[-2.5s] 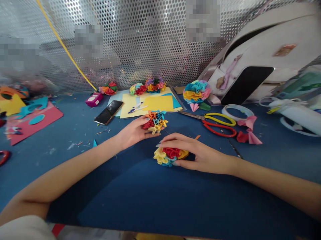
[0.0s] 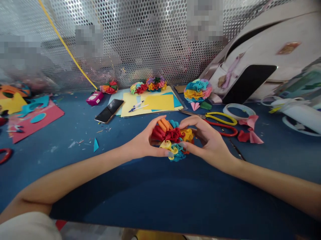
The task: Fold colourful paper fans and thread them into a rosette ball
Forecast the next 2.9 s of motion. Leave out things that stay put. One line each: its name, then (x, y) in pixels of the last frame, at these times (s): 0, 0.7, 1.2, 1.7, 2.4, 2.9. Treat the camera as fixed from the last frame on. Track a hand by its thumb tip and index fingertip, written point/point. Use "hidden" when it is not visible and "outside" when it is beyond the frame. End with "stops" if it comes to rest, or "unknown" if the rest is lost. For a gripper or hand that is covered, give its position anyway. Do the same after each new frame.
orange, blue and red paper fan cluster: (165, 128) (165, 120) (166, 119) (167, 117) (165, 120) (166, 119)
yellow, red and turquoise paper rosette cluster: (178, 144) (175, 137) (174, 138) (175, 135) stops
left hand: (173, 152)/(169, 116) (165, 137)/(167, 116) (162, 136)/(166, 116) (159, 132)/(162, 119) (161, 129)/(162, 117) (161, 127)/(161, 119)
right hand: (179, 140)/(180, 130) (184, 133)/(179, 116) (190, 131)/(174, 118) (192, 128)/(178, 117) (187, 124)/(182, 118) (186, 122)/(181, 116)

